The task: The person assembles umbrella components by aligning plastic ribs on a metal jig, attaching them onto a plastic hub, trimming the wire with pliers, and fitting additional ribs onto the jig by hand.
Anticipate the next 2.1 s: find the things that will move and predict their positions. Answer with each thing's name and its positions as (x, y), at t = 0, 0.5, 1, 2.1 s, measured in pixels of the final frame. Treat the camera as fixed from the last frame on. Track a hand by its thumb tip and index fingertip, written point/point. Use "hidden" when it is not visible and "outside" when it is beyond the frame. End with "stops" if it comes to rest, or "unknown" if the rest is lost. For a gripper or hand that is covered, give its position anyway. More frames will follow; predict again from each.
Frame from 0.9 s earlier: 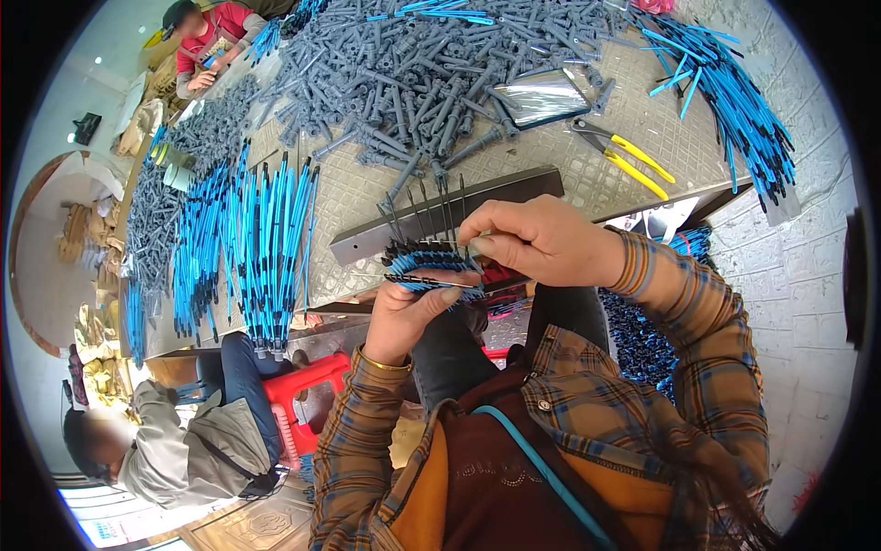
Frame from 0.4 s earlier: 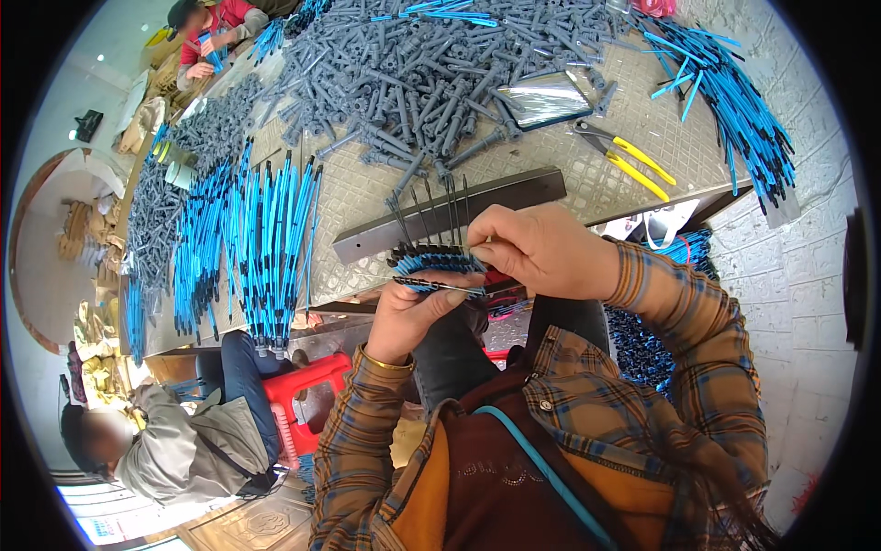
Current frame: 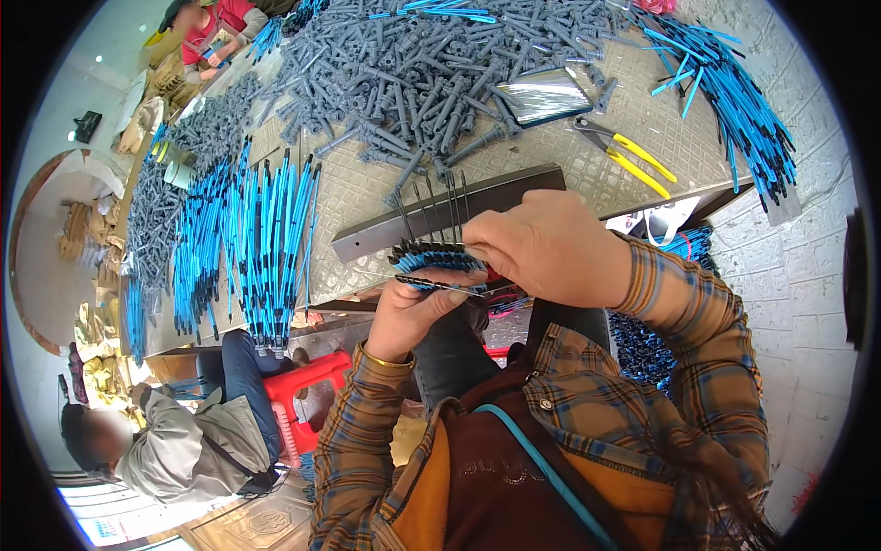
right hand: (486, 257)/(486, 241) (467, 252)/(435, 233) (457, 254)/(436, 243) (449, 252)/(434, 237)

